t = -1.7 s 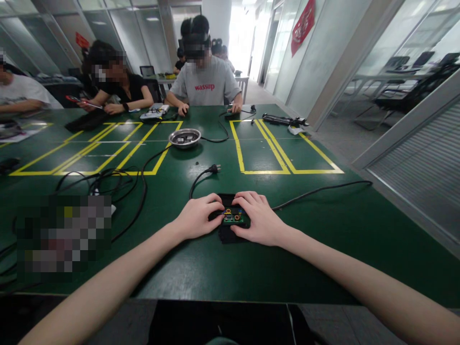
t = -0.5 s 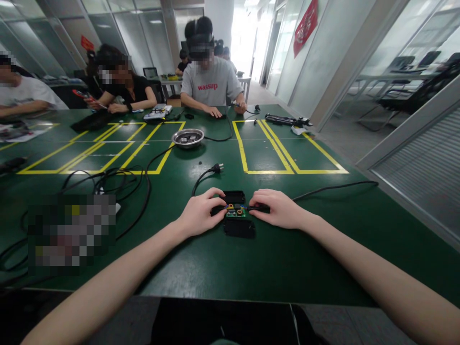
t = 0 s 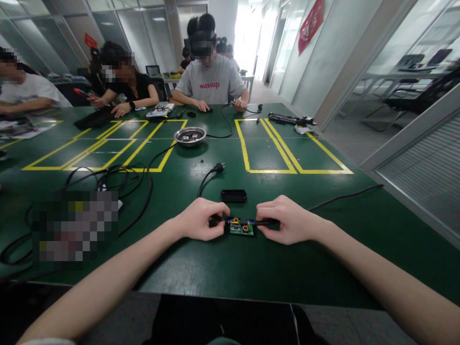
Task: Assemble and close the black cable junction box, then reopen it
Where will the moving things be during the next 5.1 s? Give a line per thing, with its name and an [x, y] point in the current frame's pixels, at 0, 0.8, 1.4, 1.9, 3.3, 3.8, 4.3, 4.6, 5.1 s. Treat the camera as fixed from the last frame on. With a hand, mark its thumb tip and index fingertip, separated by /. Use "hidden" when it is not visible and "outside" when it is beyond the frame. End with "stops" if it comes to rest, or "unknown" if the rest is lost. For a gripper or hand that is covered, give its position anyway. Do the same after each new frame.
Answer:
green circuit board with black power cable: [241, 227] [239, 220] [239, 220] [236, 214] stops
black junction box base shell: [241, 231] [240, 223] [240, 223] [237, 218] stops
black junction box cover: [234, 196] [234, 196] [234, 196] [234, 196] [235, 202] [236, 201] [237, 208] stops
left hand: [221, 224]/[227, 222] [222, 218]/[226, 219] [229, 228]/[222, 223] [228, 222]/[221, 218] [227, 223]/[229, 202] [227, 223]/[234, 197] [228, 223]/[232, 208] [229, 223]/[232, 210] [230, 219]/[230, 208]
right hand: [261, 227]/[265, 229] [253, 214]/[256, 222] [251, 215]/[256, 222] [249, 207]/[254, 215] [248, 204]/[244, 199] [249, 208]/[247, 202] [252, 216]/[251, 212] [252, 221]/[248, 212] [250, 223]/[239, 210]

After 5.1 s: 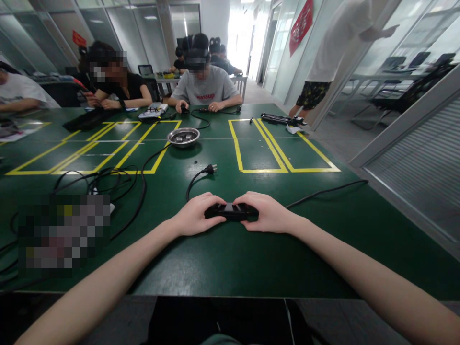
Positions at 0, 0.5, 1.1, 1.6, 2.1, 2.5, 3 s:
left hand: [224, 219]/[224, 208] [221, 217]/[222, 212] [233, 224]/[229, 213] [234, 223]/[230, 212] [231, 212]/[223, 220] [232, 221]/[223, 211] [230, 219]/[226, 210]
right hand: [244, 222]/[233, 209] [241, 215]/[227, 209] [234, 221]/[231, 215] [234, 224]/[237, 215] [243, 214]/[228, 207] [239, 221]/[235, 211] [234, 218]/[231, 208]

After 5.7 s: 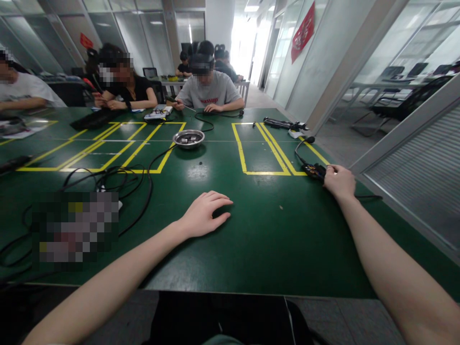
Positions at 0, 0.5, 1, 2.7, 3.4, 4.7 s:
green circuit board with black power cable: [315, 172] hidden hidden hidden [240, 226] [232, 208]
black junction box base shell: [313, 175] hidden hidden hidden [243, 238] [238, 227]
black junction box cover: [314, 169] hidden hidden hidden [237, 214] [233, 193]
left hand: [228, 214]/[234, 207] [229, 215]/[234, 209] [229, 216]/[234, 212] [230, 217]/[233, 214] [238, 234]/[235, 222] [228, 212]/[227, 205]

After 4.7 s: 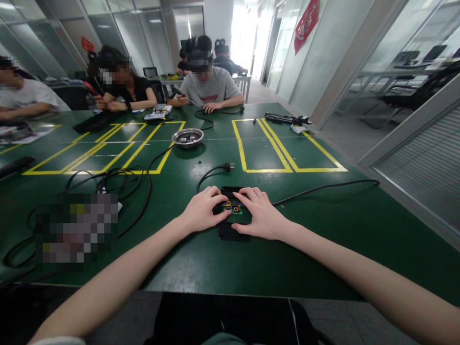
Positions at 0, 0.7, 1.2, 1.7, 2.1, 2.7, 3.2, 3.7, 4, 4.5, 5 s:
green circuit board with black power cable: [232, 207] [233, 206] [232, 205] [237, 218] [236, 222] [236, 223] [234, 220] [233, 210] stops
black junction box base shell: [234, 233] [234, 233] [234, 233] [234, 233] [234, 233] [236, 227] [235, 225] [233, 215] [233, 214] stops
left hand: [229, 211]/[228, 204] [229, 211]/[227, 203] [225, 207]/[223, 202] [215, 213]/[216, 217] [214, 218]/[214, 223] [215, 220]/[214, 224] [215, 218]/[214, 222] [215, 210]/[214, 213] stops
right hand: [232, 225]/[229, 196] [233, 217]/[231, 194] [251, 205]/[252, 207] [257, 209]/[258, 215] [255, 213]/[258, 219] [254, 214]/[258, 220] [252, 212]/[256, 218] [250, 207]/[253, 213] [250, 208]/[247, 211] [248, 209]/[246, 213] [249, 205]/[246, 206]

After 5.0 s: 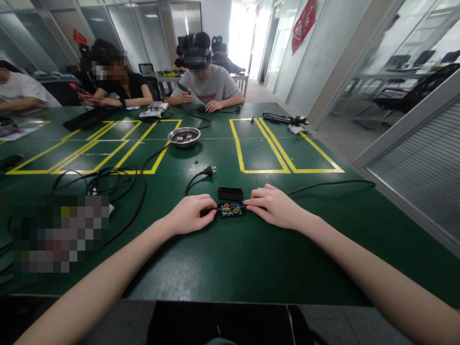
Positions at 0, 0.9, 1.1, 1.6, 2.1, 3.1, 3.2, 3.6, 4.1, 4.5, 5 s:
black junction box cover: [230, 194] [230, 194] [230, 194] [229, 194] [229, 194] [230, 196] [231, 196] [231, 203] [230, 205] stops
left hand: [213, 212]/[214, 215] [217, 208]/[216, 215] [216, 206]/[218, 208] [220, 216]/[223, 200] [219, 215]/[224, 189] [219, 215]/[226, 189] [219, 215]/[226, 191] [219, 216]/[222, 201] [219, 215]/[219, 205] [222, 216]/[222, 206] [221, 214]/[227, 206]
right hand: [246, 207]/[243, 208] [242, 203]/[247, 209] [242, 201]/[246, 201] [242, 200]/[234, 200] [241, 198]/[238, 197] [239, 201]/[236, 192] [240, 201]/[237, 193] [241, 207]/[240, 203] [244, 214]/[242, 207] [245, 215]/[229, 203] [241, 212]/[228, 205]

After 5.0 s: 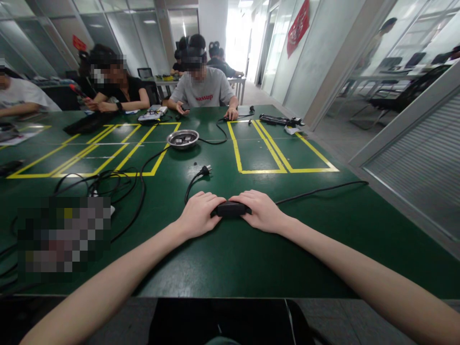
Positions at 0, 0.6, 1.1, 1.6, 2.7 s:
left hand: [220, 214]/[226, 206] [229, 216]/[227, 205] [229, 216]/[228, 204] [230, 216]/[230, 202] [227, 213]/[224, 207]
right hand: [239, 212]/[227, 205] [231, 215]/[229, 205] [231, 217]/[228, 207] [233, 214]/[231, 204] [232, 212]/[228, 203]

